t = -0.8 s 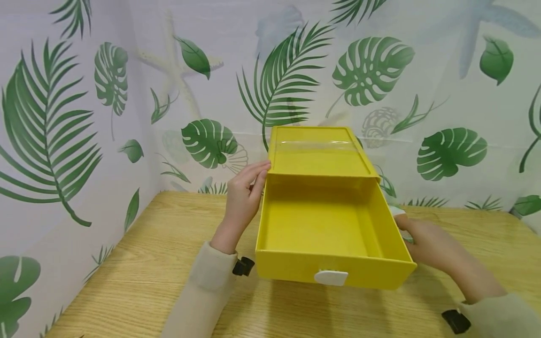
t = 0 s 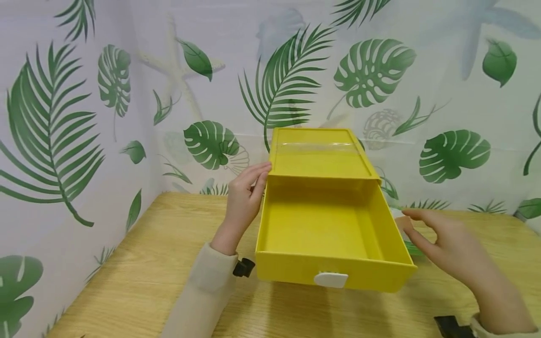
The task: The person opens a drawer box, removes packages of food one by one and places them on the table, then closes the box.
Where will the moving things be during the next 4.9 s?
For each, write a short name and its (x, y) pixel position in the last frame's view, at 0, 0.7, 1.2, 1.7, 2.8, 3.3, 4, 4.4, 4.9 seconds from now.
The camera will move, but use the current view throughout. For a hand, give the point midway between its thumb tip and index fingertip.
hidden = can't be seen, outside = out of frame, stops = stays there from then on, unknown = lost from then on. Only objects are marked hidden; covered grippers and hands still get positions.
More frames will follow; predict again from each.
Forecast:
yellow drawer with white handle: (329, 237) (329, 237) (329, 237) hidden (327, 229) (327, 213) (325, 201) stops
right hand: (396, 214) (399, 197) unknown

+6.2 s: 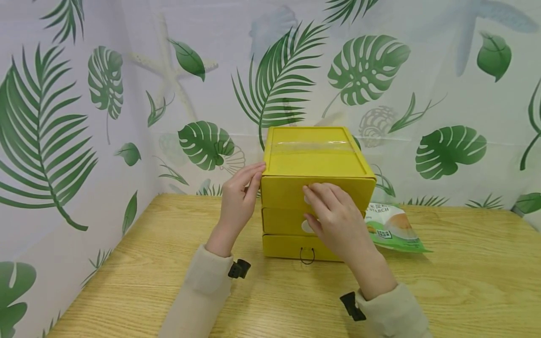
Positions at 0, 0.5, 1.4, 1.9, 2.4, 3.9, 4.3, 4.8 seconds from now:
yellow drawer with white handle: (306, 222) (306, 222) (306, 222) (306, 222) (306, 222) (309, 226) (310, 230) (311, 238)
right hand: (310, 200) (310, 200) (311, 200) (309, 209) (309, 222) (313, 225) (314, 229) (316, 241)

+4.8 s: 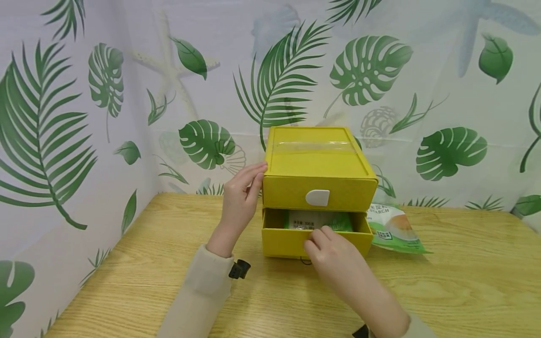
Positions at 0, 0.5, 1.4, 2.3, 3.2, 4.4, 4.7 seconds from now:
yellow drawer with white handle: (315, 237) (317, 243) (319, 253) (320, 259) stops
right hand: (317, 241) (318, 252) (323, 269) (323, 284) (316, 294) (331, 249) (342, 249)

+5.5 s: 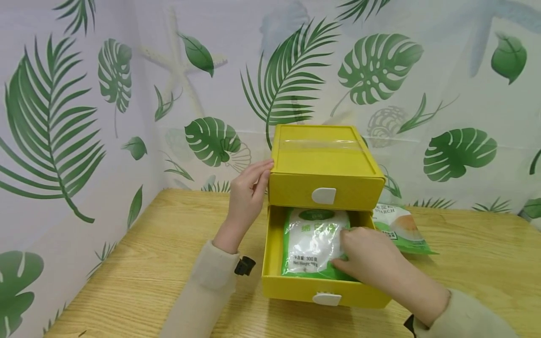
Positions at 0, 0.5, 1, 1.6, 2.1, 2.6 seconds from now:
green and white sugar bag: (319, 243) (310, 243) stops
right hand: (342, 251) (341, 246) (334, 247) (329, 243) (323, 238) (328, 239)

